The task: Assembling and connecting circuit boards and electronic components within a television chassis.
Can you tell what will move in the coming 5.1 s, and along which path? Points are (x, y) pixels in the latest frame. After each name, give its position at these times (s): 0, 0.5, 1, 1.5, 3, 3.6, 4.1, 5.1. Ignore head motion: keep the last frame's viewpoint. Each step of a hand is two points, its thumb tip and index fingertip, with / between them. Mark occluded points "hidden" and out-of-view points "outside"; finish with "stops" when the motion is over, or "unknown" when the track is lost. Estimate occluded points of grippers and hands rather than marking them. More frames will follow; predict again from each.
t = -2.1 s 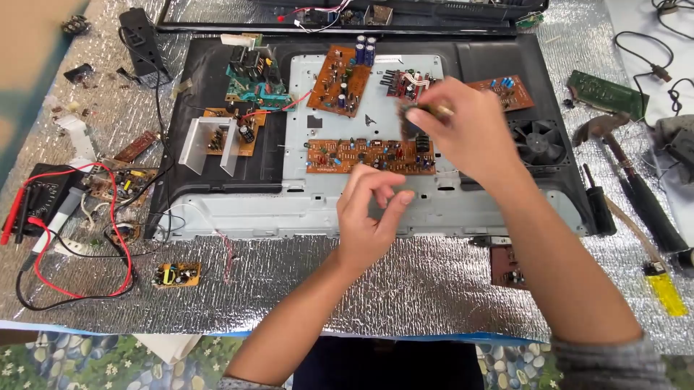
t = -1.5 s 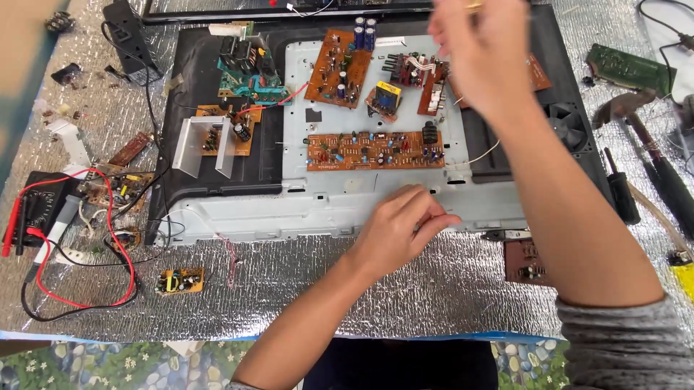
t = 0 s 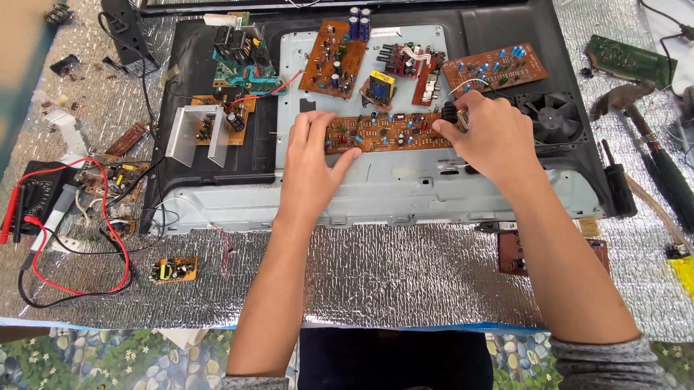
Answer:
clear tester screwdriver with gold cap: (462, 117) (419, 75) (404, 70) (452, 58) (346, 44) (355, 46) hidden hidden
left hand: (359, 149)/(336, 116) (360, 123)/(313, 86) (367, 121)/(328, 82) (374, 124)/(329, 86) (371, 130)/(328, 87) (372, 130)/(325, 82) (374, 128)/(337, 77) (371, 119)/(336, 61)
right hand: (445, 125)/(462, 110) (399, 81)/(410, 73) (398, 78)/(391, 71) outside/(464, 14) (362, 21)/(361, 30) (370, 19)/(375, 31) (399, 20)/(403, 23) (390, 71)/(397, 56)

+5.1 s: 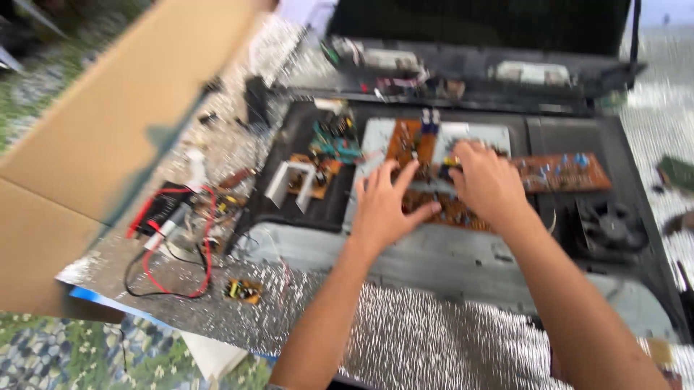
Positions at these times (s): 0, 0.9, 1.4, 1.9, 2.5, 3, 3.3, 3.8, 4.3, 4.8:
clear tester screwdriver with gold cap: hidden hidden hidden (546, 179) (524, 178) (537, 181) (554, 175) (533, 174) (527, 177) (475, 183)
left hand: (438, 209)/(416, 162) (440, 224)/(414, 183) stops
right hand: (455, 175)/(463, 165) (452, 191)/(453, 185) (450, 194)/(450, 184) (523, 162)/(508, 152) (521, 168)/(497, 169) (531, 172)/(510, 172) (542, 168)/(522, 167) (522, 168)/(505, 173) (513, 173)/(499, 176) (473, 191)/(470, 178)

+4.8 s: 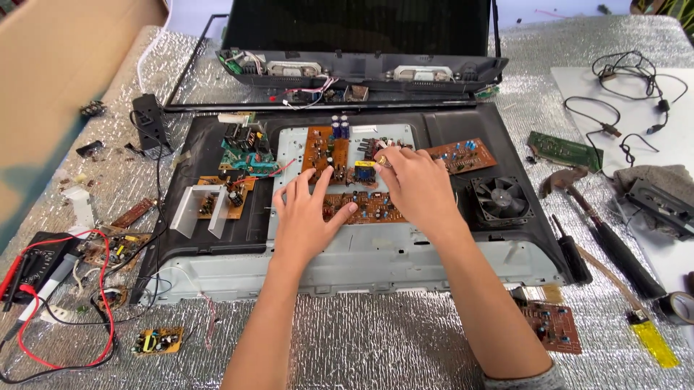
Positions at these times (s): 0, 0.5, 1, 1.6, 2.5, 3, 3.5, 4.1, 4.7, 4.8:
clear tester screwdriver with gold cap: (383, 160) (421, 139) (402, 140) (408, 141) (411, 133) (468, 46) (567, 33) (674, 29) (621, 61) (602, 93)
left hand: (356, 202)/(331, 170) (357, 205)/(331, 171) (357, 207)/(333, 172) (358, 207)/(334, 172) (390, 221)/(373, 195) outside (488, 369)/(493, 378) outside outside outside
right hand: (382, 169)/(378, 157) (406, 131)/(404, 141) (397, 140)/(405, 130) (401, 141)/(400, 129) (411, 128)/(429, 106) (508, 52)/(525, 49) (616, 50)/(639, 42) outside outside (664, 89)/(688, 69)

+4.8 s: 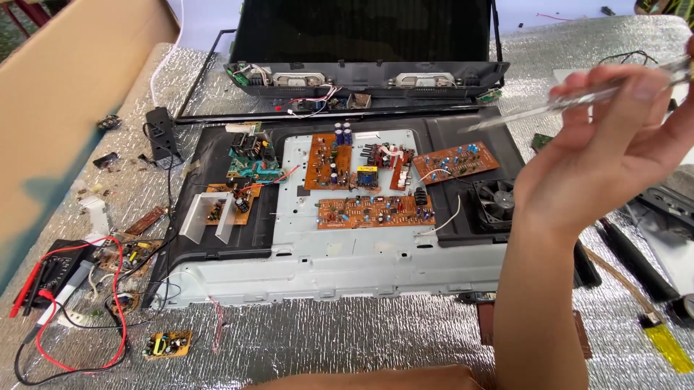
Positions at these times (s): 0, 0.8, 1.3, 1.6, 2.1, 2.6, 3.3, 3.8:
clear tester screwdriver with gold cap: (591, 95) (589, 219) (630, 263) (663, 225) (524, 154) (416, 145) (412, 151) (410, 153)
left hand: outside (480, 367)/(484, 378) (487, 369)/(494, 379) (488, 369)/(491, 377) (442, 321)/(450, 321) (360, 212)/(341, 186) (374, 231)/(351, 194) (375, 230)/(352, 194)
right hand: (649, 90)/(673, 70) outside/(659, 188) (675, 269)/outside outside (536, 130)/(522, 111) (418, 139)/(415, 126) (412, 142)/(409, 131) (410, 145)/(408, 127)

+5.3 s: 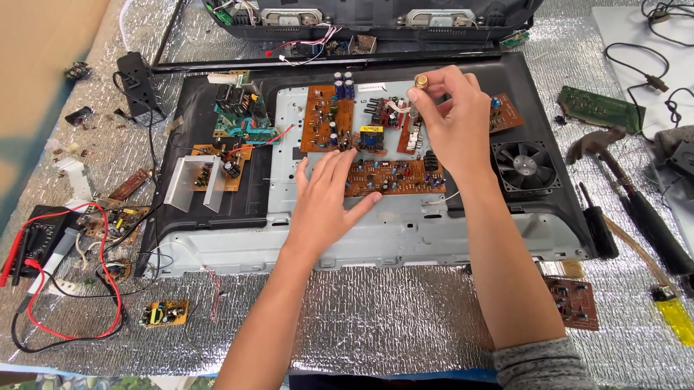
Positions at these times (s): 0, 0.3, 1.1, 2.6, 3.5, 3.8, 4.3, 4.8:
clear tester screwdriver with gold cap: (415, 104) (413, 106) (403, 109) (403, 109) (428, 104) (432, 104) (432, 104) (426, 110)
left hand: (379, 195)/(353, 152) (382, 195)/(357, 152) (368, 137)/(372, 120) (374, 131)/(378, 128) stops
right hand: (410, 95)/(418, 86) (407, 99)/(416, 89) (400, 106)/(410, 95) (404, 99)/(406, 82) (428, 89)/(435, 68) (433, 88)/(439, 69) (434, 91)/(437, 69) (421, 99)/(436, 91)

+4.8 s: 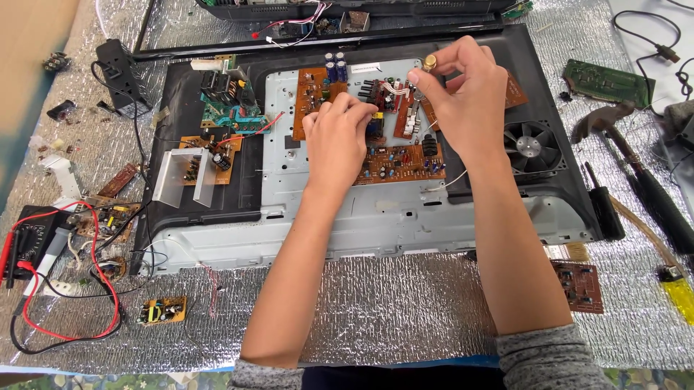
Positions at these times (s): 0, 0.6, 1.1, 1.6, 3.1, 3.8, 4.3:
clear tester screwdriver with gold cap: (420, 89) (422, 87) (419, 86) (422, 81) (427, 77) stops
right hand: (414, 77)/(430, 67) (415, 77)/(430, 66) (412, 77)/(414, 57) (416, 74)/(420, 46) (431, 62)/(431, 42) (425, 64)/(430, 47) (428, 63)/(426, 40)

